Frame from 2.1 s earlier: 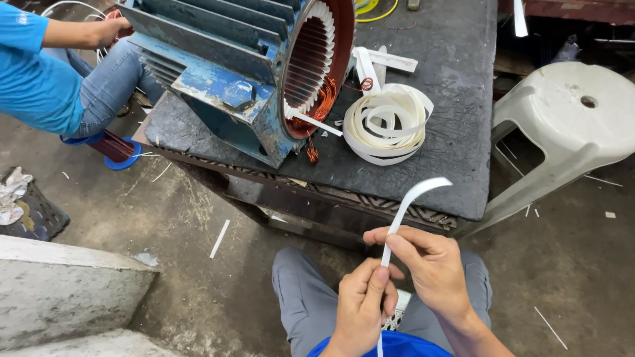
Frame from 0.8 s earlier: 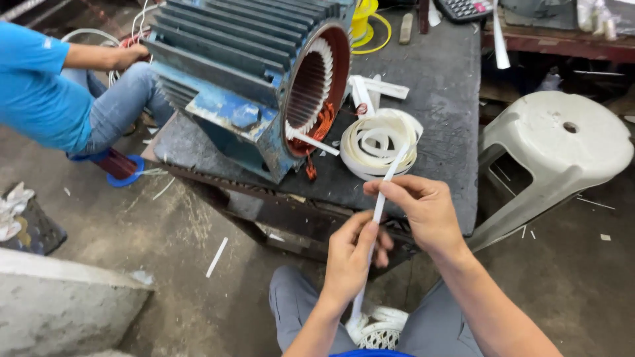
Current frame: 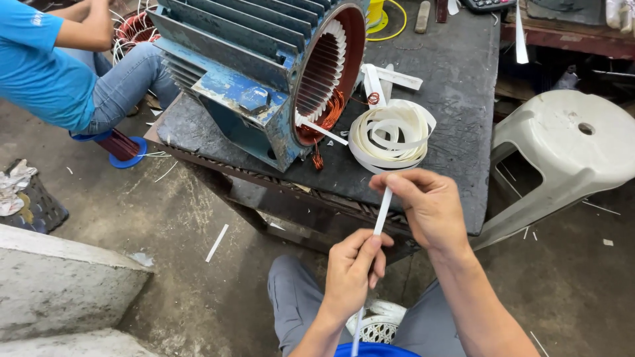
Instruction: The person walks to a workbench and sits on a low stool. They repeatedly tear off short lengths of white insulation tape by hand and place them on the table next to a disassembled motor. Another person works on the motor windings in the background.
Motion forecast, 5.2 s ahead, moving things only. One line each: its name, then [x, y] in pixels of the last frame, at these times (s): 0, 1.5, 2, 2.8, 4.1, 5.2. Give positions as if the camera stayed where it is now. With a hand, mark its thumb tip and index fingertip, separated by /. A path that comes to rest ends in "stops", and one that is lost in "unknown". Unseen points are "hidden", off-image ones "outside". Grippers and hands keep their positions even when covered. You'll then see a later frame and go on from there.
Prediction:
white insulation strip: [369, 263] [330, 228] stops
white insulation strip: hidden [454, 62] [347, 281] [309, 293] [318, 296] [348, 189]
left hand: [378, 237]/[392, 247] [334, 270]/[340, 271] [347, 251]/[365, 263] [390, 277]/[389, 267] [374, 260]/[380, 266] [375, 286]/[376, 272]
right hand: [389, 179]/[384, 182] [450, 115]/[442, 125] [372, 311]/[365, 312] [378, 260]/[370, 256] [395, 253]/[391, 242] [391, 260]/[385, 265]

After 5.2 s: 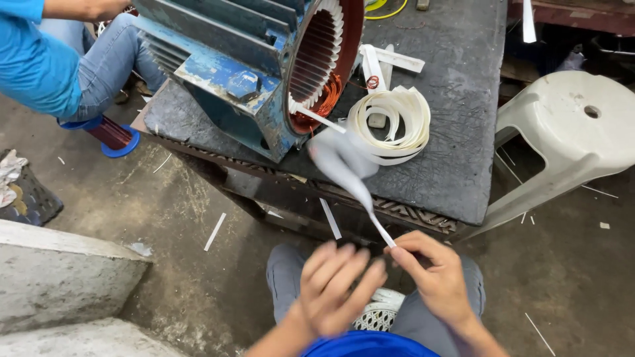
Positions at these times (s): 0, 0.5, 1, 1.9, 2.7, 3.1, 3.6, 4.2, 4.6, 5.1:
white insulation strip: [347, 178] [397, 225] [420, 235] [423, 205] [423, 212] [426, 207] [391, 230] [382, 239] [380, 251] [381, 263]
left hand: [376, 281]/[377, 266] [366, 253]/[377, 256] [378, 256]/[384, 272] [389, 257]/[390, 257] [384, 262]/[393, 262] [391, 263]/[397, 270] [381, 252]/[390, 257] [379, 257]/[392, 255] [377, 243]/[390, 256] [377, 265]/[390, 276]
right hand: [392, 252]/[386, 257] [393, 256]/[390, 262] [374, 253]/[360, 251] [378, 233]/[367, 232] [382, 237]/[380, 248] [394, 229]/[386, 231] [380, 235]/[367, 232] [382, 225]/[368, 225] [374, 234]/[359, 235] [386, 220]/[376, 219]

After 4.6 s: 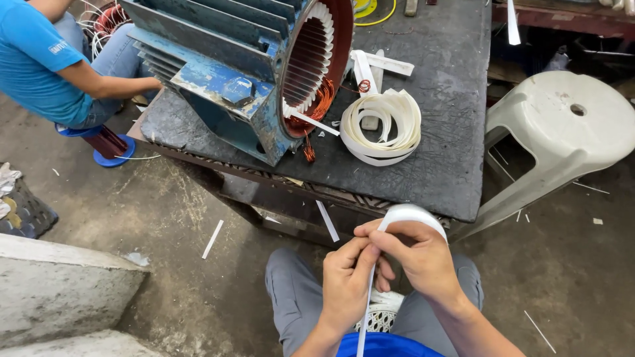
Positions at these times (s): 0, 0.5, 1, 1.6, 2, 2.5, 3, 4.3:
white insulation strip: [377, 243] [379, 256] [371, 272] [358, 296] [315, 235] [315, 219] stops
white insulation strip: hidden hidden hidden hidden hidden [364, 158] [452, 59] [303, 274]
left hand: [375, 242]/[388, 255] [376, 264]/[388, 274] [374, 280]/[385, 293] [355, 298]/[361, 312] [305, 199]/[309, 207] [300, 222]/[299, 227] [332, 248]/[338, 247] [378, 266]/[374, 250]
right hand: [371, 233]/[357, 234] [383, 218]/[373, 218] [400, 198]/[393, 199] [451, 160]/[453, 169] [411, 168]/[415, 164] [374, 146]/[376, 143] [457, 118]/[452, 124] [368, 262]/[364, 246]

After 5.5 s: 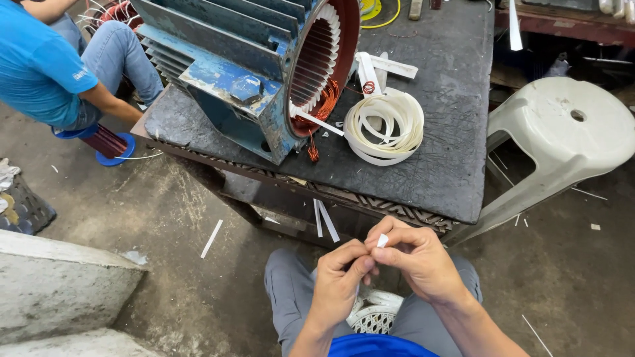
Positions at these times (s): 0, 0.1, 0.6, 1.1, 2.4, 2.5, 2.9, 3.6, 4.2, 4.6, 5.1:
white insulation strip: [359, 290] [361, 290] [317, 300] [319, 318] [329, 196] [345, 256] [342, 223] [361, 203] [413, 174] [403, 186] [411, 200]
left hand: [376, 258]/[381, 262] [376, 256]/[380, 261] [380, 260]/[384, 257] [377, 258]/[381, 261] [407, 270]/[405, 274] [406, 269]/[419, 261] [396, 252]/[405, 239] [385, 248]/[391, 259] [387, 267]/[392, 278] [388, 262]/[399, 259] [393, 245]/[401, 261]
right hand: [375, 252]/[372, 252] [374, 249]/[372, 249] [402, 224]/[398, 225] [376, 250]/[379, 251] [407, 281]/[410, 298] [411, 281]/[414, 296] [393, 260]/[390, 265] [389, 245]/[381, 237] [404, 224]/[391, 223] [393, 233]/[381, 228] [391, 235]/[385, 236]

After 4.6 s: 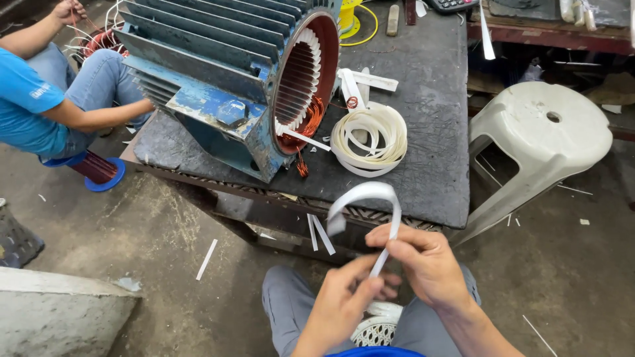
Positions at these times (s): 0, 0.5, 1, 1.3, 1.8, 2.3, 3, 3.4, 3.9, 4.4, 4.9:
white insulation strip: [392, 198] [411, 212] [411, 224] [402, 235] [388, 240] [393, 257] [393, 261] [396, 265] [402, 258] [393, 261] [395, 268]
left hand: [383, 275]/[394, 271] [387, 258]/[395, 272] [389, 265]/[394, 281] [381, 282]/[390, 290] [383, 263]/[396, 250] [382, 276]/[394, 287] [386, 256]/[393, 275] [389, 271]/[400, 280] [396, 260]/[405, 269] [385, 272]/[393, 278] [387, 278]/[395, 284]
right hand: [386, 245]/[374, 240] [385, 248]/[378, 249] [387, 244]/[372, 246] [389, 241]/[376, 239] [385, 256]/[373, 254] [389, 239]/[379, 239] [388, 247]/[374, 247] [401, 232]/[392, 233] [401, 236]/[391, 236] [394, 242]/[381, 244] [397, 244]/[390, 249]

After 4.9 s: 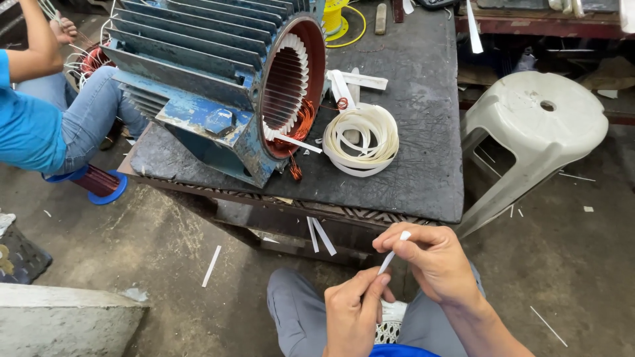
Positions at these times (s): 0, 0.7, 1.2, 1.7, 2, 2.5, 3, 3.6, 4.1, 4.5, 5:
white insulation strip: [383, 268] [324, 281] [333, 239] stops
white insulation strip: hidden hidden hidden [361, 164] [412, 110] [368, 278] [341, 274] [348, 277] [326, 274] [320, 277] [308, 298]
left hand: [385, 276]/[393, 282] [316, 226]/[319, 232] [298, 208]/[300, 208] [332, 287]/[335, 285] [349, 276]/[354, 273] [358, 260]/[373, 259] [371, 262]/[377, 242] [385, 265]/[386, 254] [383, 257]/[389, 254] [386, 259]/[391, 256] [397, 269]/[399, 263]
right hand: [394, 242]/[387, 247] [374, 285]/[372, 294] [403, 275]/[396, 278] [360, 146]/[364, 141] [417, 164]/[420, 175] [383, 296]/[385, 300] [402, 252]/[389, 240] [377, 270]/[373, 263] [384, 281]/[385, 260] [391, 261]/[389, 256] [392, 258]/[389, 259]

